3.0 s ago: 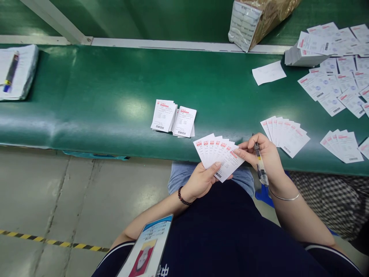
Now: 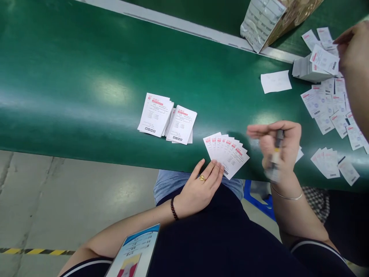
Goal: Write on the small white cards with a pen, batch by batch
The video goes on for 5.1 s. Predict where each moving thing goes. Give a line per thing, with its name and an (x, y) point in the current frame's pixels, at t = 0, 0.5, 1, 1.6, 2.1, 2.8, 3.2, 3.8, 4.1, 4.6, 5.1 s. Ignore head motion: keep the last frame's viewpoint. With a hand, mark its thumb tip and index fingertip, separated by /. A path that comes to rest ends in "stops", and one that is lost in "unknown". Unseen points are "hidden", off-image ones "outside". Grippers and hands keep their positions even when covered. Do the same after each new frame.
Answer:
black gel pen with clear barrel: (276, 155) (259, 147) (246, 148) (242, 152) (240, 151) (240, 153) (241, 153) (252, 149) (246, 151) stops
right hand: (265, 138)/(266, 129) (226, 143)/(228, 138) (218, 150)/(219, 150) (216, 150)/(217, 154) (215, 149)/(216, 153) (217, 149)/(217, 154) (216, 151)/(217, 155) (223, 151)/(224, 153) stops

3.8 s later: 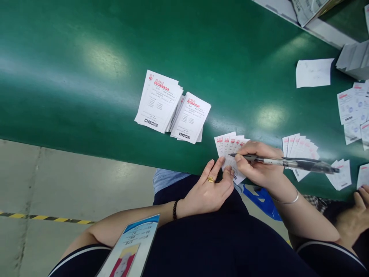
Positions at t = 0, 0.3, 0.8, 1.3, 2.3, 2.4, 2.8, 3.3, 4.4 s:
black gel pen with clear barrel: (278, 162) (268, 163) (266, 164) (267, 165) (273, 164) (271, 164) (271, 165) (271, 166) (275, 167)

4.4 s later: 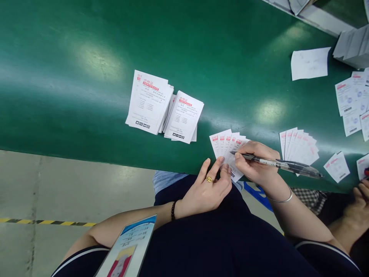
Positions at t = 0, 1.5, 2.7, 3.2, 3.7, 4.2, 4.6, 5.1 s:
black gel pen with clear barrel: (272, 163) (278, 165) (275, 165) (289, 164) (279, 170) (278, 170) (278, 171) (283, 167)
right hand: (237, 155)/(237, 158) (243, 157)/(244, 159) (240, 156)/(240, 159) (246, 158)/(248, 160) (243, 159)/(245, 161) (243, 158)/(246, 162) stops

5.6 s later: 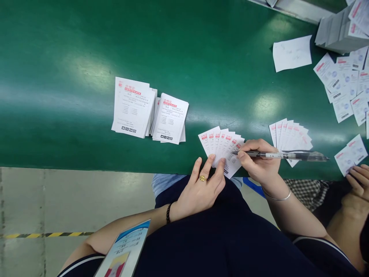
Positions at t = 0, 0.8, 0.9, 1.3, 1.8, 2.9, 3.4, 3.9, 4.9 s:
black gel pen with clear barrel: (276, 155) (271, 168) (270, 168) (270, 168) (269, 168) (271, 163) (229, 156) (226, 173) outside
batch of small white printed cards: (223, 150) (223, 150) (223, 150) (223, 150) (223, 150) (223, 150) (221, 148) (216, 161) (362, 172)
left hand: (217, 182)/(223, 171) (218, 182)/(222, 171) (218, 182)/(222, 171) (217, 182)/(222, 171) (217, 181)/(223, 171) (213, 182)/(224, 169) (214, 181)/(222, 170) (217, 186)/(222, 185) outside
right hand: (239, 154)/(241, 156) (238, 159)/(239, 161) (238, 159)/(239, 162) (237, 159)/(239, 162) (237, 158)/(238, 161) (254, 145)/(250, 133) (226, 147)/(216, 143) (226, 162)/(213, 151) outside

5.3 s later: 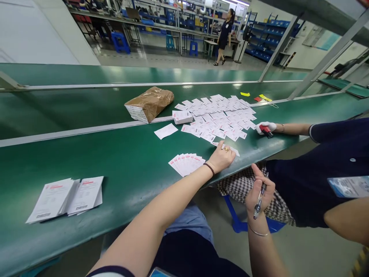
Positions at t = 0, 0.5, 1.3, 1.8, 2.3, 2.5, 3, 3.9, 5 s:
black gel pen with clear barrel: (261, 195) (247, 192) (96, 202) (91, 195) (97, 195) (102, 197) (96, 205) (104, 206) (106, 206)
batch of small white printed cards: (227, 150) (222, 155) (202, 158) stops
batch of small white printed cards: (86, 195) (86, 195) (86, 195) (81, 195) (87, 195) (91, 197) (85, 205) (79, 210) (83, 209)
left hand: (230, 153)/(229, 155) (229, 163)/(228, 165) (53, 276)/(54, 265) (14, 275)/(10, 265) (29, 261)/(23, 250) (47, 251)/(43, 234) (31, 245)/(48, 226) (38, 233)/(63, 221) (42, 227)/(65, 217)
right hand: (257, 180)/(256, 180) (246, 175)/(246, 175) (86, 221)/(86, 200) (82, 214)/(84, 192) (87, 215)/(91, 191) (92, 216)/(93, 194) (89, 222)/(84, 203) (93, 227)/(91, 207) (95, 225)/(93, 206)

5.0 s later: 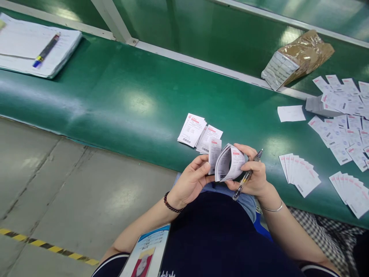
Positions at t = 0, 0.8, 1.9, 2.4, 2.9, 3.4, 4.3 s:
black gel pen with clear barrel: (248, 175) (251, 184) (274, 189) (271, 189) (272, 190) (278, 190) (273, 188)
batch of small white printed cards: (228, 162) (234, 172) (239, 185) (239, 184) (239, 183) (242, 187) (243, 186)
left hand: (210, 161)/(213, 159) (232, 191)/(229, 165) (237, 191)/(241, 183) (235, 190)/(239, 184) (235, 190)/(237, 181) (235, 193)/(239, 186) (234, 188)/(239, 182)
right hand: (225, 179)/(242, 170) (231, 185)/(244, 180) (252, 176)/(264, 175) stops

